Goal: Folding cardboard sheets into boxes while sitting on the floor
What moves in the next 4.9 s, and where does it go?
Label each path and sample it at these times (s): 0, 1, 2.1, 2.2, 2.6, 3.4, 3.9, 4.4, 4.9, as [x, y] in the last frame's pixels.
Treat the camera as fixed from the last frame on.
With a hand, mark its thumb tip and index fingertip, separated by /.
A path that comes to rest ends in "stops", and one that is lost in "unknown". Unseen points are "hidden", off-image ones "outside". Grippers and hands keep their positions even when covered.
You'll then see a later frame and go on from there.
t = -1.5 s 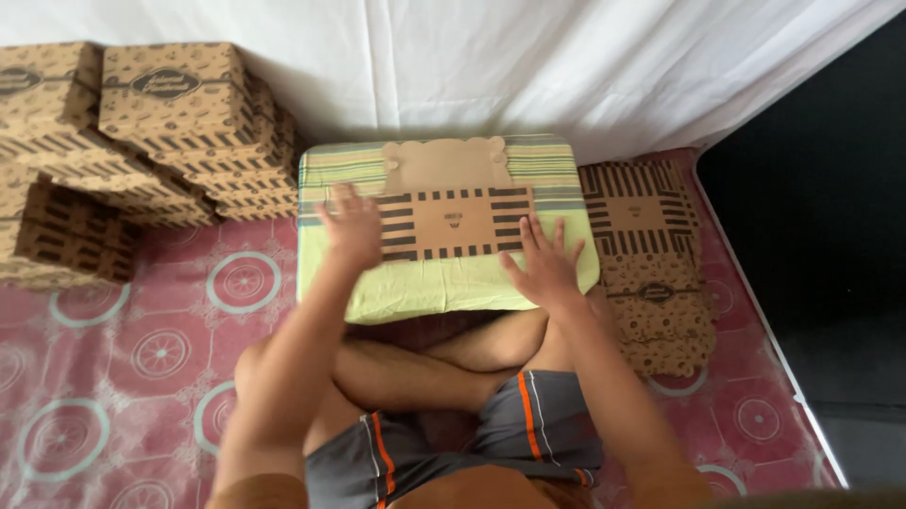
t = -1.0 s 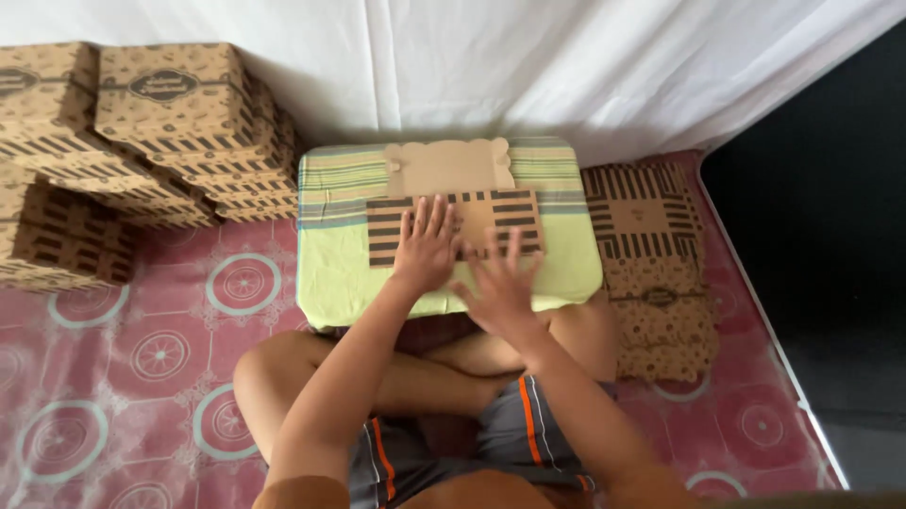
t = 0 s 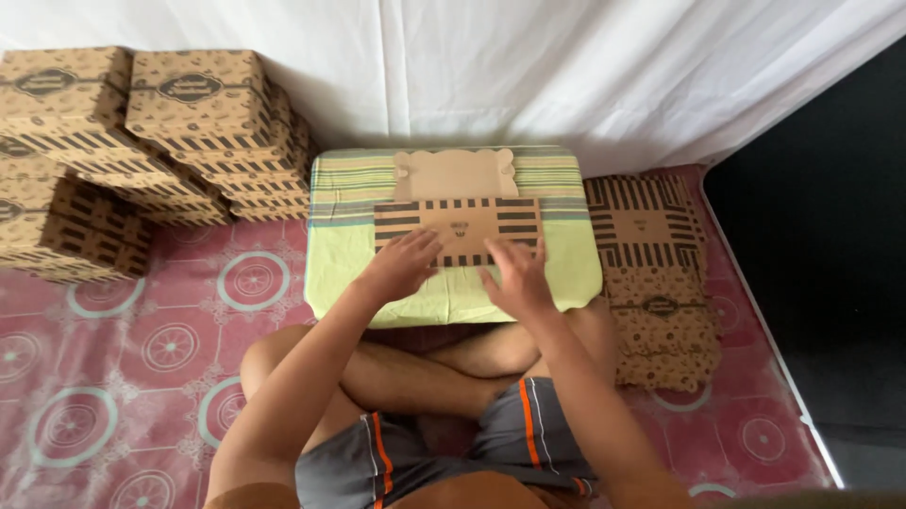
brown printed cardboard box blank: [457, 215] [452, 228] [464, 260] [464, 262] [468, 262] [465, 263] [458, 260] stops
left hand: [439, 275]/[443, 242] [428, 307]/[417, 280] [453, 281]/[420, 241] [455, 284]/[415, 225] [409, 247]/[396, 218] [427, 255]/[419, 235] [458, 271]/[425, 229] [464, 259]/[434, 220] [453, 265]/[429, 218]
right hand: [477, 272]/[484, 239] [502, 298]/[511, 270] [517, 229]/[507, 219] [513, 219]/[507, 211] [521, 231]/[507, 218] [537, 231]/[511, 226] [467, 246]/[487, 217] [469, 258]/[477, 222] [439, 230]/[454, 209]

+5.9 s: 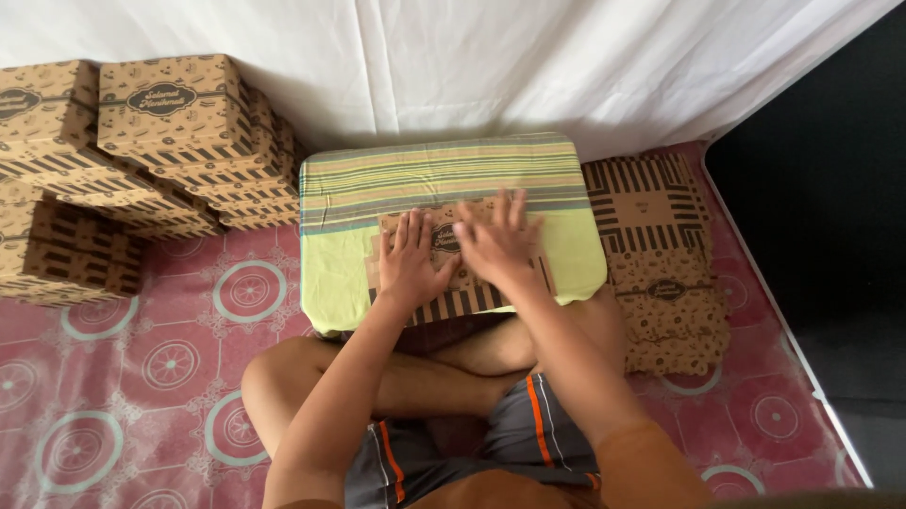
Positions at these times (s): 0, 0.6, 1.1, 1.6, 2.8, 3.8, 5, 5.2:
left hand: [458, 262]/[429, 218] [456, 264]/[432, 217] [459, 261]/[443, 214] [440, 255]/[401, 217] [433, 258]/[399, 219] [417, 246]/[417, 223] [379, 335]/[382, 291] [421, 342]/[423, 296]
right hand: [459, 223]/[465, 208] [445, 233]/[463, 206] [443, 235]/[456, 207] [457, 233]/[473, 205] [495, 210]/[507, 195] [519, 308]/[553, 262] [536, 352]/[515, 329] [541, 330]/[534, 324]

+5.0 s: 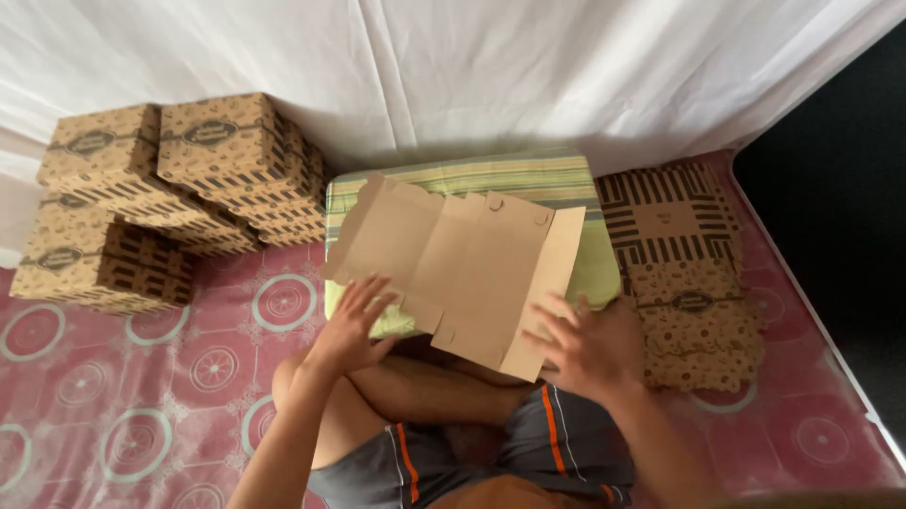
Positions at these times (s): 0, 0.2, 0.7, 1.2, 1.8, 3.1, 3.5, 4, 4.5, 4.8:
brown printed cardboard box blank: [456, 269] [456, 268] [463, 243] [460, 245] [452, 242] stops
left hand: [394, 338]/[396, 296] [434, 344]/[435, 301] [483, 292]/[482, 277] [502, 280]/[513, 275] [494, 281]/[502, 260] [467, 295]/[497, 245] stops
right hand: [545, 355]/[523, 332] [551, 334]/[544, 328] [562, 302]/[584, 266] [532, 315]/[547, 287] [498, 317]/[516, 285] [482, 330]/[486, 293] [490, 335]/[487, 292] [500, 339]/[492, 291] [499, 338]/[487, 292] [510, 333]/[491, 290]

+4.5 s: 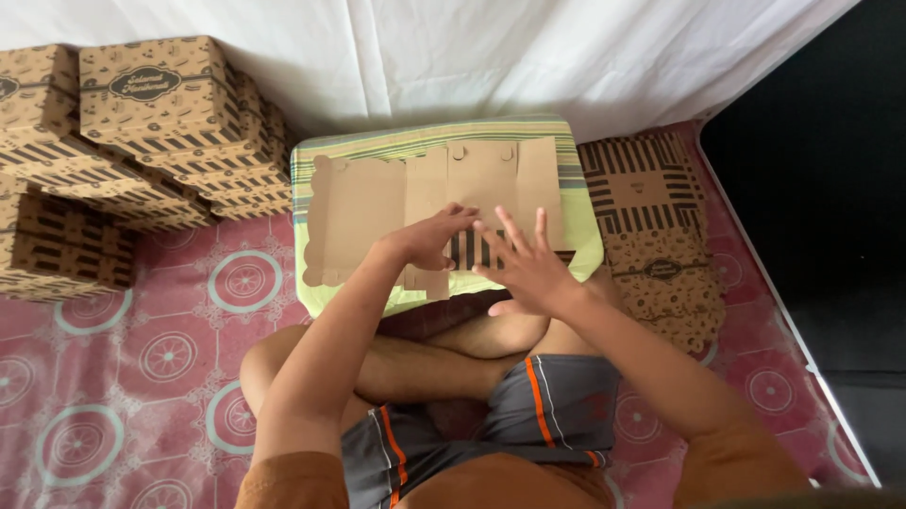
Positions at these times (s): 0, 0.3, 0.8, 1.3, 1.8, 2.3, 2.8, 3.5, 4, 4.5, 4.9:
left hand: [448, 273]/[479, 220] [449, 273]/[477, 219] [486, 263]/[474, 229] [490, 265]/[474, 227] [493, 270]/[489, 224] [511, 255]/[495, 218] [526, 245]/[509, 203] [525, 245]/[509, 202] [525, 245]/[507, 201] [525, 244]/[508, 201] [502, 212]/[494, 183]
right hand: [489, 317]/[474, 270] [499, 311]/[477, 268] [519, 264]/[521, 223] [505, 267]/[513, 190] [500, 270]/[505, 195] [538, 261]/[541, 249] [527, 279]/[535, 249] [491, 286]/[515, 260] [521, 288]/[575, 255] [547, 277]/[565, 254] [508, 287]/[528, 250]

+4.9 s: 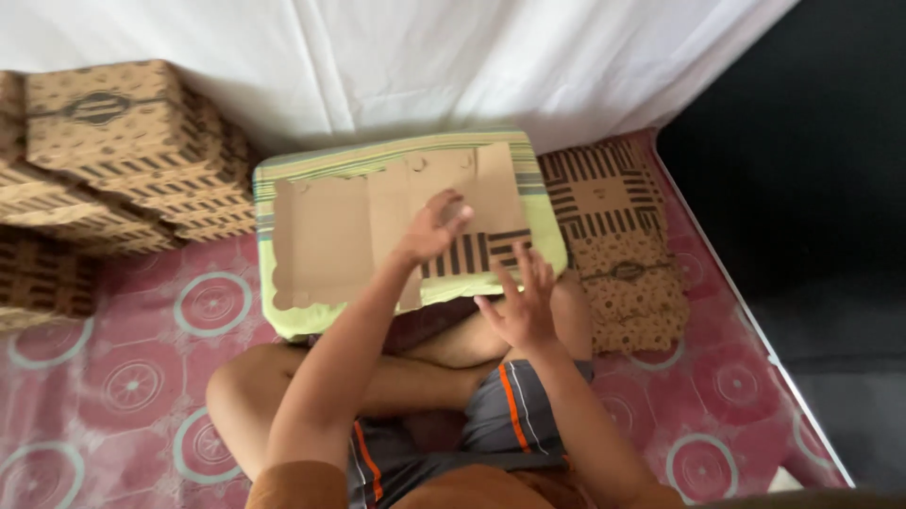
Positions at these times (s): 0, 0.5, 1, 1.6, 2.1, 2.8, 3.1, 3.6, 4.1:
left hand: [469, 226]/[460, 199] [394, 305]/[394, 284] [397, 267]/[392, 242] [386, 279]/[391, 243] [388, 280]/[389, 242] [388, 280]/[389, 241] [387, 279]/[389, 241] [385, 283]/[391, 243] [390, 282]/[396, 239]
right hand: [477, 299]/[494, 262] [433, 306]/[446, 275] [420, 285]/[414, 283] [393, 304]/[395, 287] [403, 303]/[397, 281] [419, 305]/[414, 283] [406, 311]/[401, 283] [420, 303]/[414, 282] [434, 294]/[431, 278]

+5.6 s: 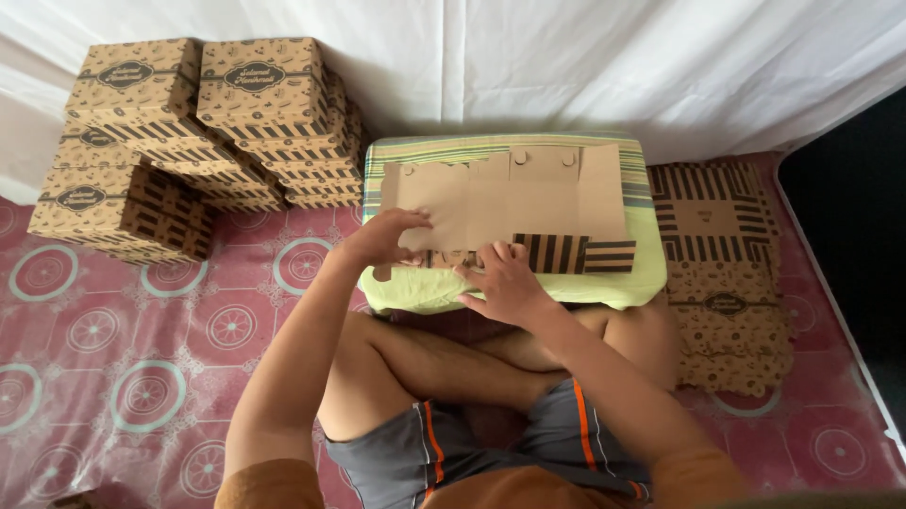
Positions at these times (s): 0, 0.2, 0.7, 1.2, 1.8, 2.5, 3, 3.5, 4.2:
left hand: [417, 259]/[433, 224] [419, 260]/[435, 224] [413, 251]/[432, 227] [415, 253]/[433, 224] [417, 251]/[434, 222] [381, 278]/[390, 253] [389, 253]/[380, 230] [382, 260]/[387, 236] [380, 260]/[388, 234]
right hand: [462, 298]/[462, 272] [449, 303]/[448, 270] [406, 305]/[409, 269] [423, 304]/[428, 269] [461, 301]/[463, 273] [462, 312]/[461, 272] [455, 313]/[452, 270] [427, 306]/[436, 265] [434, 307]/[436, 266]

